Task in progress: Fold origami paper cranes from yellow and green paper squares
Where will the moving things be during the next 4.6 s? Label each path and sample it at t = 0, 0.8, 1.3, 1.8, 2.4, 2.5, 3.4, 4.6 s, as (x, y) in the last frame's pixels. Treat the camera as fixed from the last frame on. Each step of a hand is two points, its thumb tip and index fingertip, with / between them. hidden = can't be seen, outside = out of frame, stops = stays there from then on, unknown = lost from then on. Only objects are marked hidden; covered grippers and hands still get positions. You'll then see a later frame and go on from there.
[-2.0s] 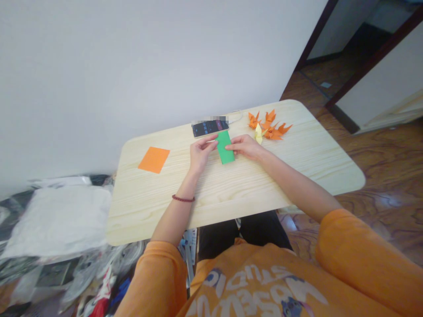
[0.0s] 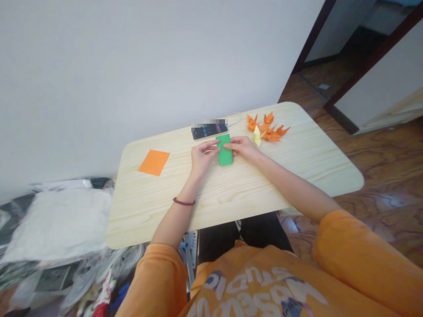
green paper square: (224, 151) (225, 151) (224, 151) (224, 150) (218, 144) (218, 144) (226, 149) (227, 153)
left hand: (221, 149)/(219, 142) (222, 149)/(219, 143) (222, 150)/(215, 148) (221, 149)/(209, 150) (214, 144)/(204, 149) (214, 144)/(203, 148) (222, 147)/(211, 150) (223, 152)/(217, 148)
right hand: (223, 146)/(224, 147) (224, 145)/(225, 144) (224, 145)/(225, 143) (223, 146)/(225, 145) (221, 147)/(225, 151) (221, 146)/(224, 150) (225, 137)/(233, 149) (225, 137)/(231, 144)

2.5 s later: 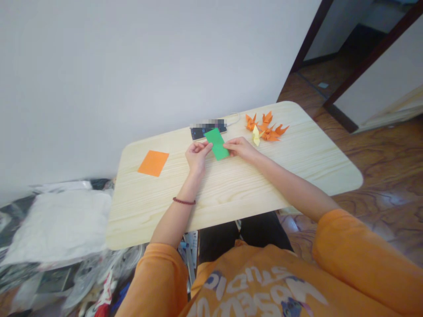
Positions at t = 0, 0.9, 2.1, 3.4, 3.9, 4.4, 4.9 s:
green paper square: (217, 144) (225, 149) (226, 153) (221, 147) (219, 146) (223, 154) (205, 145)
left hand: (213, 144)/(203, 148) (221, 148)/(210, 150) (222, 152)/(216, 148) (217, 147)/(212, 138) (215, 147)/(210, 137) (221, 147)/(219, 140) (200, 140)/(196, 134)
right hand: (220, 146)/(223, 150) (224, 137)/(232, 148) (224, 137)/(231, 144) (222, 140)/(229, 148) (222, 141)/(224, 142) (223, 146)/(226, 148) (225, 144)/(227, 146)

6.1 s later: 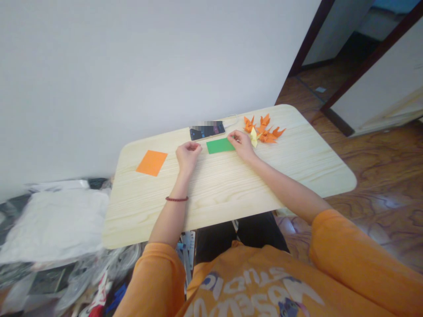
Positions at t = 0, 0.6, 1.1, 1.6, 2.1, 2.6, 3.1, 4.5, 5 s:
left hand: (201, 147)/(200, 147) (210, 146)/(206, 144) (214, 145)/(212, 142) (215, 145)/(210, 140) (215, 144)/(212, 143) (216, 145)/(213, 143) (216, 145)/(213, 144) (213, 143)/(211, 145) (212, 142)/(209, 145)
right hand: (227, 138)/(228, 140) (223, 144)/(220, 142) (221, 142)/(222, 143) (220, 143)/(224, 143) (220, 144)/(222, 144) (220, 143)/(223, 144) (221, 143)/(223, 144) (220, 139)/(226, 147) (222, 140)/(228, 147)

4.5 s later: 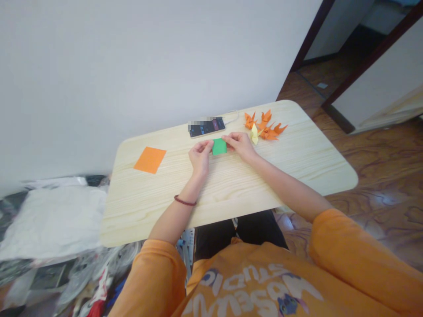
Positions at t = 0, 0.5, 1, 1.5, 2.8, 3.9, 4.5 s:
green paper square: (219, 147) (218, 144) (215, 142) (215, 142) (215, 143) (214, 138) (218, 141)
left hand: (213, 140)/(211, 142) (211, 139)/(209, 141) (208, 138)/(206, 141) (208, 137)/(206, 141) (216, 144)/(213, 135) (219, 142)/(214, 139) (225, 146)/(216, 139)
right hand: (220, 135)/(226, 144) (222, 137)/(227, 144) (219, 135)/(225, 147) (219, 134)/(226, 149) (219, 138)/(222, 139) stops

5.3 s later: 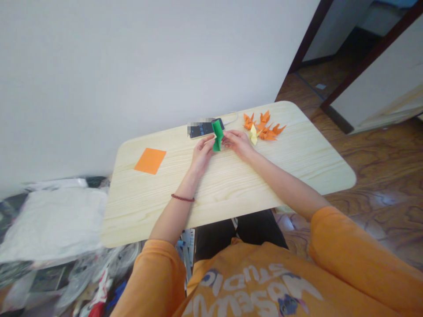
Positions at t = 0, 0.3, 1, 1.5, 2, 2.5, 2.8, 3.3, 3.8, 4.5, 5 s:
left hand: (215, 139)/(214, 137) (207, 137)/(209, 136) (207, 141)/(207, 138) (205, 137)/(204, 129) (217, 148)/(214, 141) (216, 144)/(211, 141) (217, 143)/(212, 142) (219, 142)/(194, 127) (216, 141)/(201, 131) (199, 133)/(202, 133) (199, 133)/(203, 135)
right hand: (224, 133)/(223, 135) (228, 135)/(228, 135) (225, 137)/(227, 133) (223, 138)/(222, 136) (222, 145)/(220, 141) (219, 142)/(221, 141) (218, 139)/(222, 139) (219, 140)/(225, 131) (218, 141)/(225, 135) (223, 135)/(228, 131) (222, 136)/(227, 131)

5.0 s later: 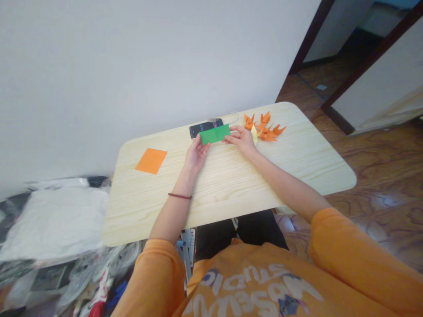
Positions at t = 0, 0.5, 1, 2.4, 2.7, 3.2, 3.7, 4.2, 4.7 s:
green paper square: (215, 134) (215, 134) (213, 139) (212, 145) (214, 140) (219, 142) (218, 144) stops
left hand: (199, 133)/(204, 135) (199, 132)/(204, 135) (209, 138)/(207, 137) (210, 145)/(206, 136) (212, 147)/(211, 136) (214, 141)/(212, 142) (216, 143)/(208, 137) stops
right hand: (223, 136)/(227, 132) (222, 137)/(227, 132) (220, 142)/(223, 137) (219, 151)/(218, 148) (221, 144)/(225, 141) (222, 139)/(226, 138) stops

